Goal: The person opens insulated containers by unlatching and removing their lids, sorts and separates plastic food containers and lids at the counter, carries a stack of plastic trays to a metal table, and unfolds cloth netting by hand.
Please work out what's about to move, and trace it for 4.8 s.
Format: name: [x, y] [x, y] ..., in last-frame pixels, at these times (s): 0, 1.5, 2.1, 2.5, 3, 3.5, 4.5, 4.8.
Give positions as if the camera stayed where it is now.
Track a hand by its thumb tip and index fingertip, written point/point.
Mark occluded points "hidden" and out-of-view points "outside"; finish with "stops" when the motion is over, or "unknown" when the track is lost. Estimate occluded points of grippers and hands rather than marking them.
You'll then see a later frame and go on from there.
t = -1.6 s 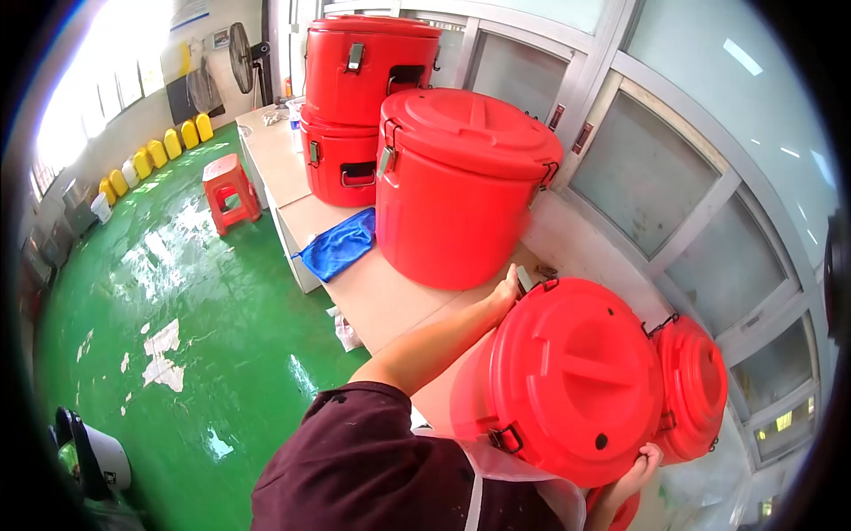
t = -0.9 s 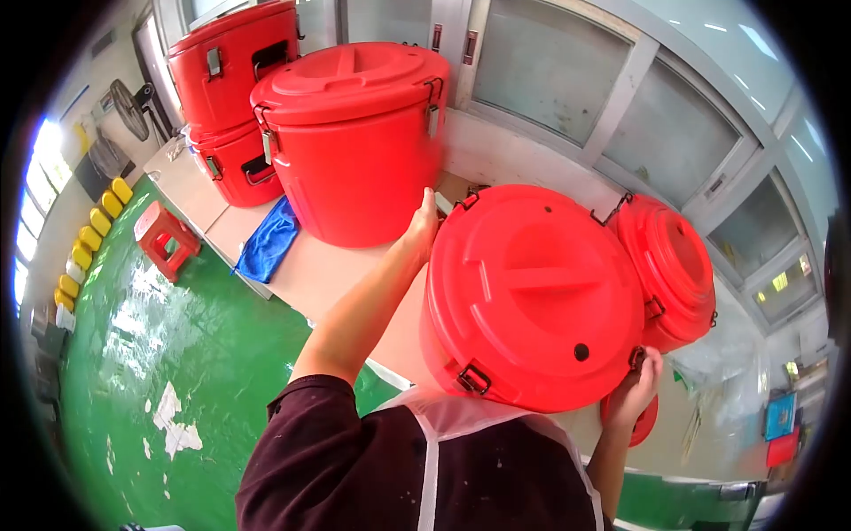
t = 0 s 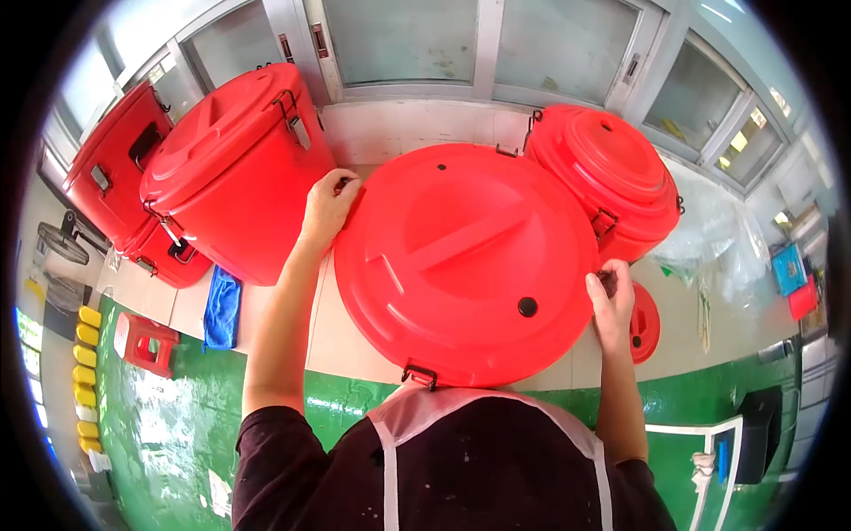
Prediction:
large red insulated container: [459, 285] [437, 290] [434, 302] [434, 302] [434, 302] [434, 302] [434, 302] [439, 285]
large red container lid: [465, 263] [436, 279] [435, 279] [435, 279] [431, 264] [424, 272] [693, 276] [708, 346]
left hand: [353, 181]/[353, 180] [394, 157]/[399, 178] [395, 132]/[399, 147] [322, 155]/[326, 152] [310, 238]/[280, 220] [294, 267]/[306, 252] [595, 213]/[579, 172] [334, 298]/[298, 278]
right hand: [592, 277]/[600, 270] [462, 290]/[453, 233] [459, 284]/[454, 226] [511, 244]/[507, 216] [563, 303]/[563, 275] [514, 404]/[503, 381] [723, 403]/[721, 372] [718, 397]/[719, 387]

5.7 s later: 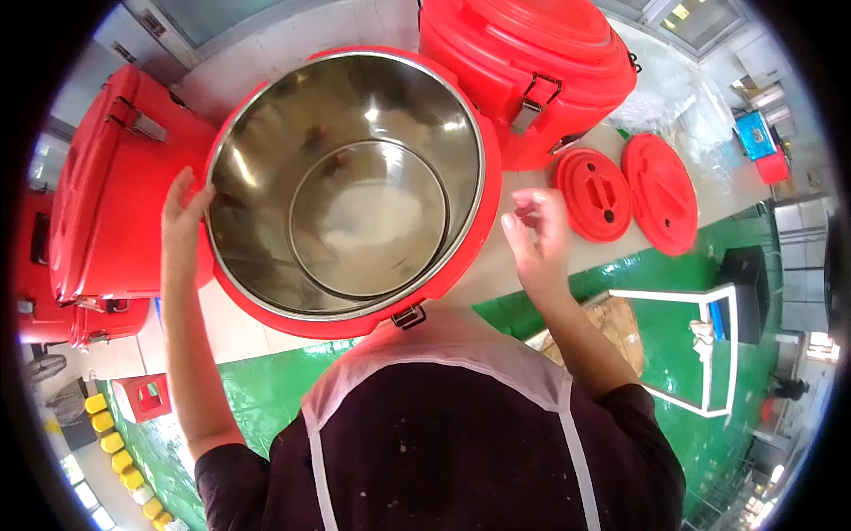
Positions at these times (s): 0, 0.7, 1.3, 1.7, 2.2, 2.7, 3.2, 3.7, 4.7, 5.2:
large red insulated container: [354, 192] [353, 197] [182, 387] outside [652, 461] [622, 420] [638, 412] [645, 408] [634, 408] [634, 408]
left hand: [207, 187]/[193, 169] [246, 140]/[255, 120] [161, 294]/[125, 273] [252, 297]/[212, 251] [552, 333]/[572, 284] [647, 342]/[653, 331] [637, 369]/[640, 361] [637, 380]/[642, 367] [556, 332]/[575, 312] outside
right hand: [496, 219]/[502, 201] [482, 217]/[464, 210] outside unknown

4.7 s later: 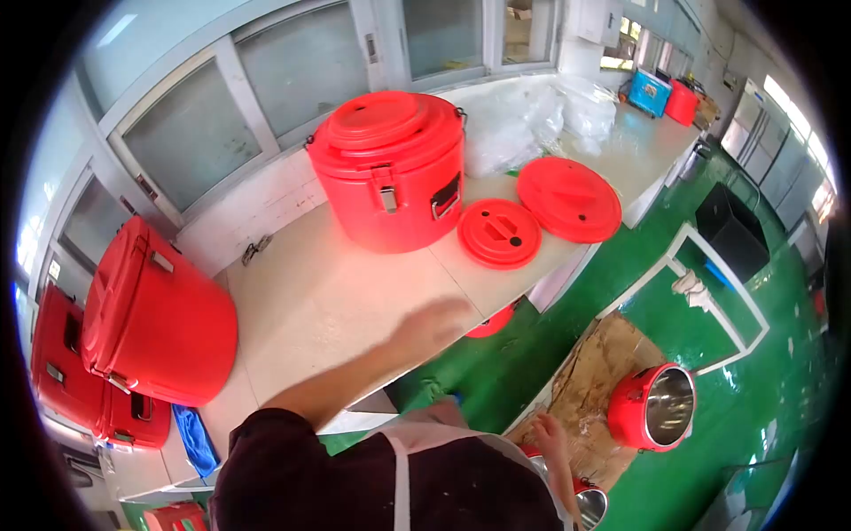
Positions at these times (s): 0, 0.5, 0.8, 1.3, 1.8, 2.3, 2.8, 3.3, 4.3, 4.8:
large red insulated container: [396, 192] [396, 192] [396, 192] [396, 192] [396, 192] [371, 232] [342, 288] [338, 290] [357, 241] [349, 233]
large red container lid: [386, 143] [386, 143] [386, 143] [386, 143] [386, 143] [361, 155] [336, 210] stops
small red round lid: [379, 119] [378, 116] [356, 140] [281, 311] [264, 328] stops
left hand: [457, 329]/[465, 307] [347, 113]/[315, 121] [321, 136]/[327, 131] [251, 308]/[248, 293] [301, 183]/[296, 166] [358, 160]/[356, 153] [294, 233]/[297, 216] [294, 231]/[290, 203] [260, 224]/[272, 227] [252, 189]/[257, 196]
right hand: [537, 427]/[538, 418] [438, 312]/[436, 298] [446, 274]/[444, 264] [423, 151]/[424, 133] [355, 195]/[355, 159] [341, 240]/[326, 199] [384, 199]/[384, 196] [409, 186]/[414, 181] [370, 182]/[369, 155] [334, 210]/[334, 188]

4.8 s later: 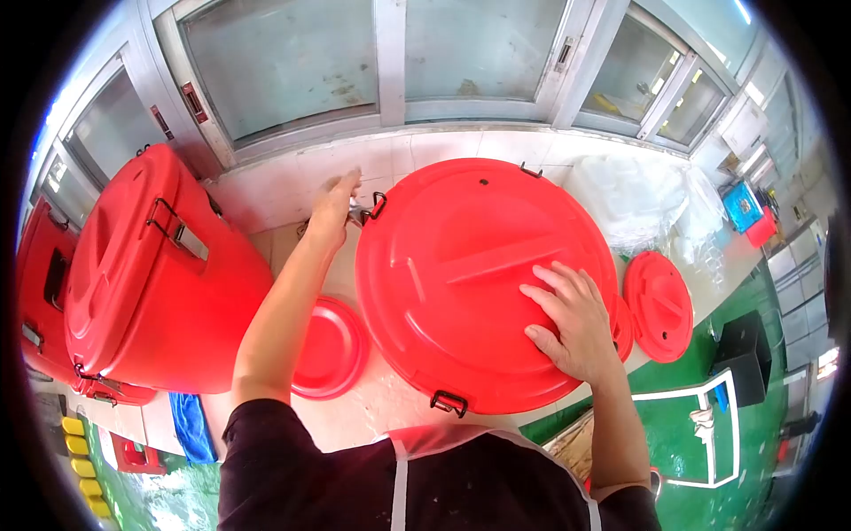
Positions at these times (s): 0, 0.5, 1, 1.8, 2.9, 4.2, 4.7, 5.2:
large red container lid: [487, 281] [487, 281] [487, 281] [487, 281] [487, 281] [504, 285] [681, 288] [626, 307]
left hand: [365, 180]/[366, 189] [420, 168]/[409, 139] [493, 213]/[484, 162] [491, 211]/[485, 164] [415, 411]/[436, 413] [394, 245]/[393, 225] [520, 173]/[508, 106] [398, 273]/[402, 268]
right hand: [529, 328]/[533, 287] [610, 216]/[600, 204] [515, 176]/[519, 196] [604, 194]/[603, 180] [519, 373]/[531, 342] [631, 294]/[615, 276] [732, 365]/[729, 344] [648, 352]/[653, 350]

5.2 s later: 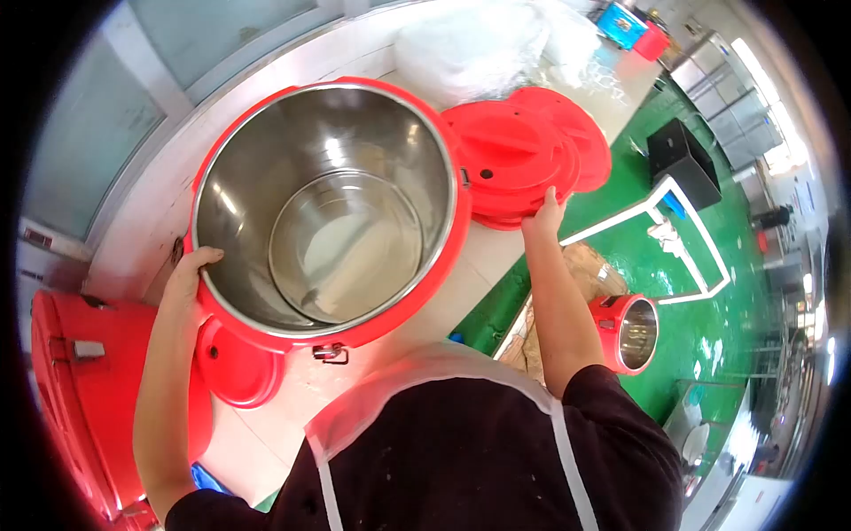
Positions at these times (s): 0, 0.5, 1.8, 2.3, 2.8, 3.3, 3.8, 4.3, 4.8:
large red insulated container: [330, 215] [300, 252] [512, 380] [684, 316] [584, 330] [553, 315] [543, 327] [596, 352] [596, 352]
small red insulated container: hidden hidden [565, 434] [565, 434] [565, 434] [565, 434] [566, 431] [557, 413] [569, 406]
left hand: [218, 253]/[225, 244] [189, 338]/[190, 331] [498, 297]/[500, 290] [571, 292]/[564, 290] [576, 269]/[567, 264] [551, 277]/[543, 277] [546, 303]/[537, 298] [612, 360]/[617, 358] [610, 347]/[612, 344]
right hand: [558, 186]/[564, 181] [448, 230]/[421, 232] [705, 327]/[719, 243] [743, 419]/[744, 400] [609, 402]/[601, 392] [581, 362]/[572, 356] [567, 445]/[565, 457] [550, 426]/[549, 439] [540, 427]/[546, 428]

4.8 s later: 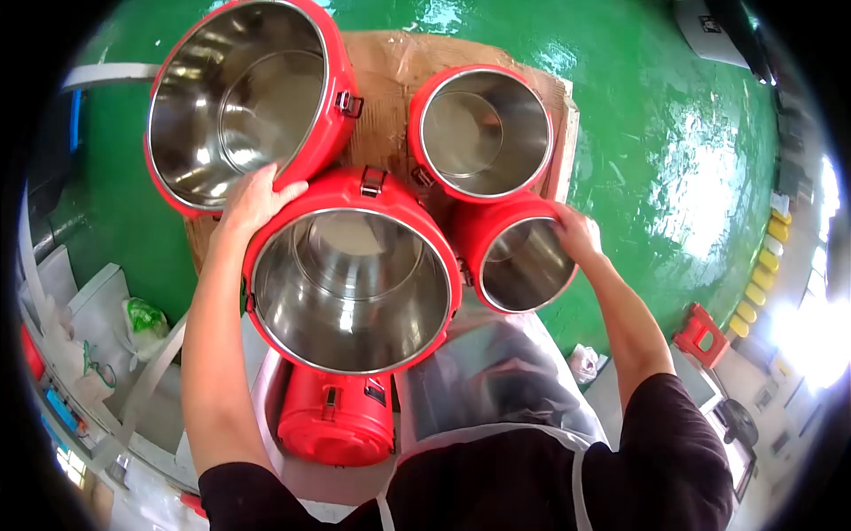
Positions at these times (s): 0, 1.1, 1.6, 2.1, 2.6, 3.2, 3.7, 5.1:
large red insulated container: [250, 113] [251, 115] [250, 110] [204, 169] [184, 213] stops
large red insulated container: [352, 272] [372, 253] [377, 254] [377, 254] [375, 242] [382, 199] [377, 207] [600, 351]
small red insulated container: [481, 133] [509, 142] [508, 145] [510, 141] [520, 143] [552, 150] stops
small red insulated container: [519, 255] [531, 270] [531, 270] [531, 270] [531, 270] [531, 270] [530, 267] [619, 328]
left hand: [303, 185]/[288, 158] [283, 287]/[255, 278] [273, 188]/[252, 193] [252, 199]/[244, 232] [317, 307]/[292, 298] [299, 265]/[263, 268] [334, 312]/[307, 306] [631, 366]/[620, 355]
right hand: [552, 225]/[549, 203] [543, 185]/[551, 177] [550, 180]/[556, 177] [551, 179]/[562, 169] [560, 178]/[567, 170] [594, 228]/[601, 229] [563, 261]/[571, 230] [730, 288]/[728, 278]

